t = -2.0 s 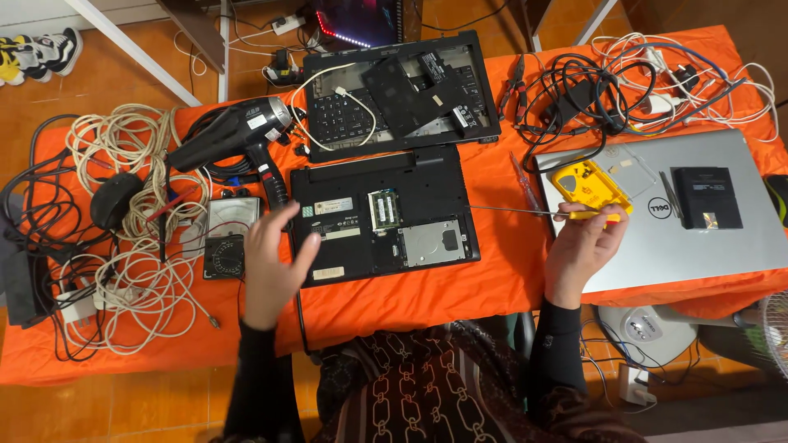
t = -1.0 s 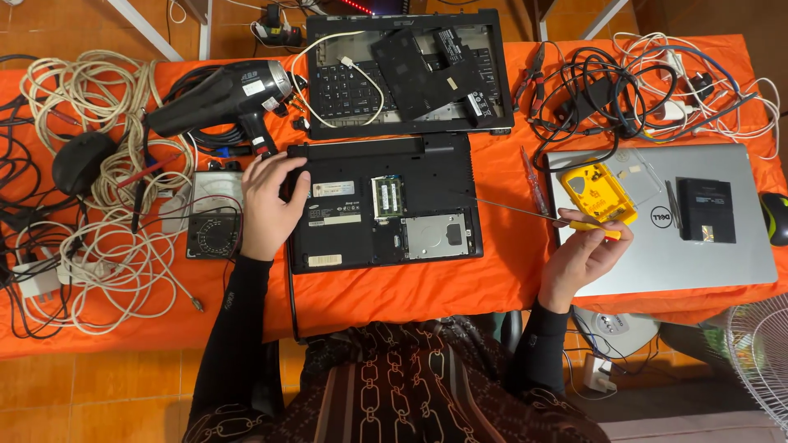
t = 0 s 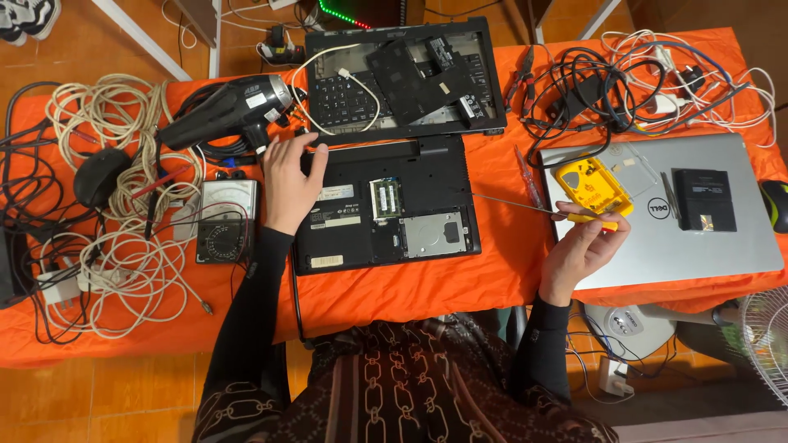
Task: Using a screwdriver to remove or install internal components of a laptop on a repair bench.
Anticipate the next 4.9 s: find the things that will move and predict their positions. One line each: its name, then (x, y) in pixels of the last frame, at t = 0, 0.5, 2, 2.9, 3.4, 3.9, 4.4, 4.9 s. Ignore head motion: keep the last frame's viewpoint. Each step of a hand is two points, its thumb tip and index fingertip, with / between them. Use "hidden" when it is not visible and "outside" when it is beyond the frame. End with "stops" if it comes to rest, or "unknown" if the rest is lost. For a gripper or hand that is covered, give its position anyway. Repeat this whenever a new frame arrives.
yellow-handled screwdriver: (573, 217) (573, 219) (732, 248) (713, 239) (678, 264) (680, 273) (630, 262) (641, 251)
left hand: (326, 152)/(317, 140) (286, 146)/(311, 155) (275, 171)/(280, 178) (263, 162)/(276, 157) (263, 161)/(275, 156) (277, 157)/(286, 159) (319, 158)/(321, 150) (317, 164)/(323, 153)
right hand: (600, 222)/(599, 218) (599, 224)/(600, 219) (772, 268)/(779, 255) (749, 249)/(750, 237) (702, 290)/(705, 276) (709, 292)/(707, 276) (681, 307)/(666, 315) (697, 285)/(680, 287)

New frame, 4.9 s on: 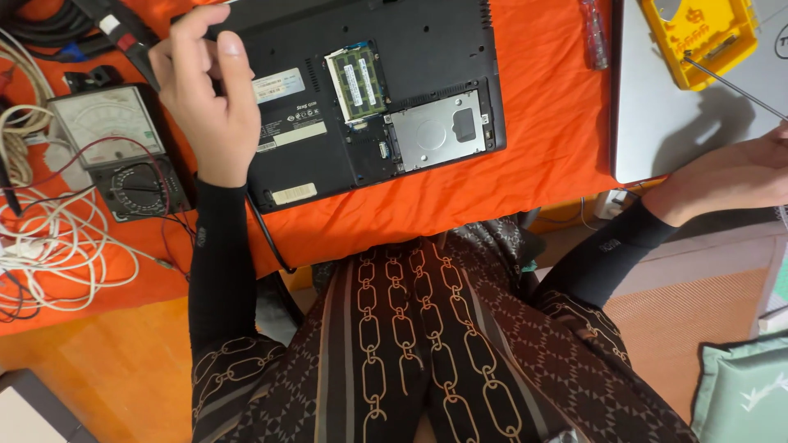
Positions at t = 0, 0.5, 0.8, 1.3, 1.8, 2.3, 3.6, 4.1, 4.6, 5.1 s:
yellow-handled screwdriver: (747, 96) (728, 72) outside outside (748, 183) (748, 176) outside outside (723, 208) (651, 191)
left hand: (227, 50)/(228, 24) (225, 42)/(225, 24) (230, 47)/(253, 39) (227, 72)/(254, 68) (234, 72)/(257, 69) (238, 71)/(260, 71) (248, 71)/(272, 76) (270, 45)/(291, 53) (292, 53)/(304, 58) (316, 41)/(311, 44)
right hand: outside/(782, 153) (784, 148)/(760, 164) outside outside (736, 189)/(756, 206) (741, 181)/(746, 202) outside outside (773, 256)/(784, 218) (701, 235)/(706, 198)

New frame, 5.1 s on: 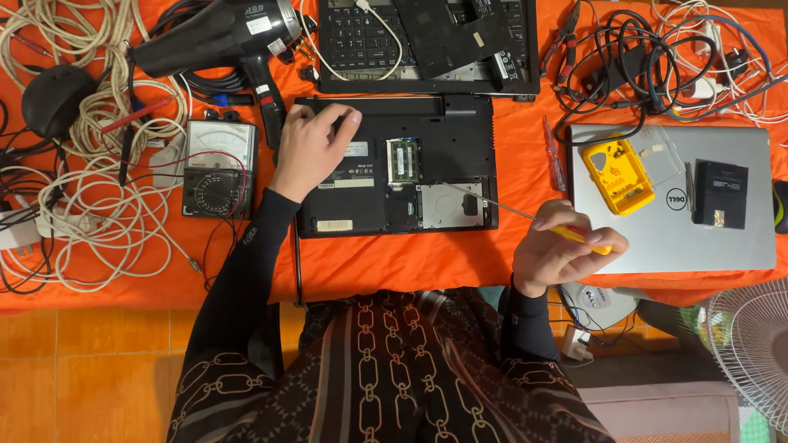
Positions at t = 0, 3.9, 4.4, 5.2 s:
yellow-handled screwdriver: (558, 230) (517, 237) (515, 237) (497, 243)
right hand: (588, 252)/(588, 237) (541, 250)/(546, 238) (535, 250)/(542, 237) (505, 257)/(517, 240)

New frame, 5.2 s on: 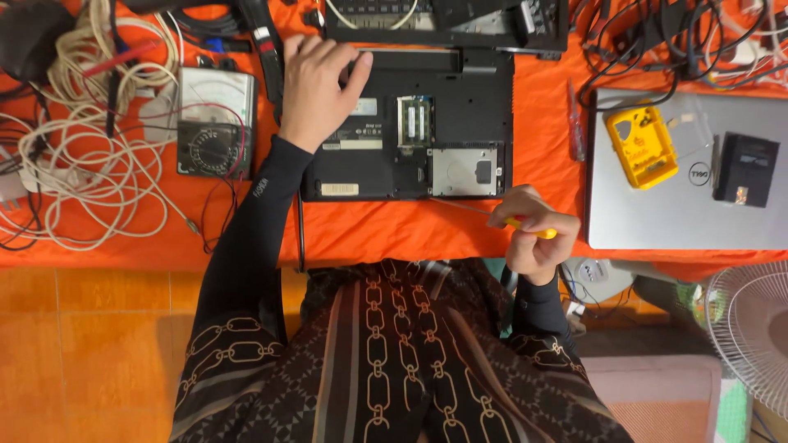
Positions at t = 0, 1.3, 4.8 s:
yellow-handled screwdriver: (512, 221) (514, 217) (482, 271)
right hand: (520, 238)/(534, 220) (525, 229)/(538, 213) (477, 307)/(492, 304)

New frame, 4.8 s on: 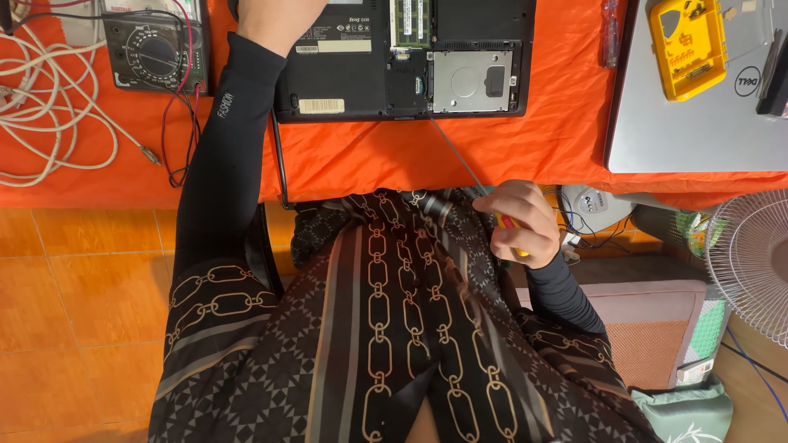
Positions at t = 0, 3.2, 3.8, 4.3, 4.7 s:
yellow-handled screwdriver: (490, 197) (524, 115) (481, 112) (489, 123) (491, 121)
right hand: (483, 237)/(499, 233) (526, 132)/(543, 98) (468, 115)/(474, 88) (492, 126)/(492, 100) (486, 132)/(496, 105)

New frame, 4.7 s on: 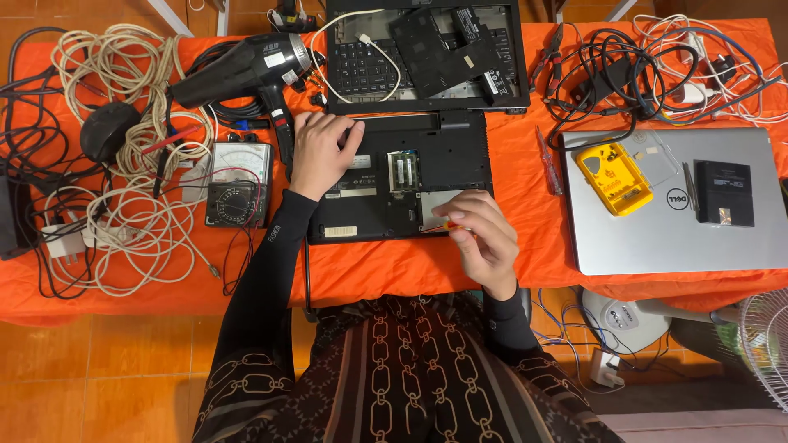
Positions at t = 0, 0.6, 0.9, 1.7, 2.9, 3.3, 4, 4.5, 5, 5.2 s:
right hand: (448, 232)/(450, 216) (445, 233)/(448, 216) (451, 228)/(448, 210) (434, 239)/(441, 220) (431, 243)/(434, 231) (432, 240)/(433, 231) (433, 246)/(436, 234) (430, 248)/(432, 236) (429, 252)/(432, 239) (433, 241)/(430, 231)

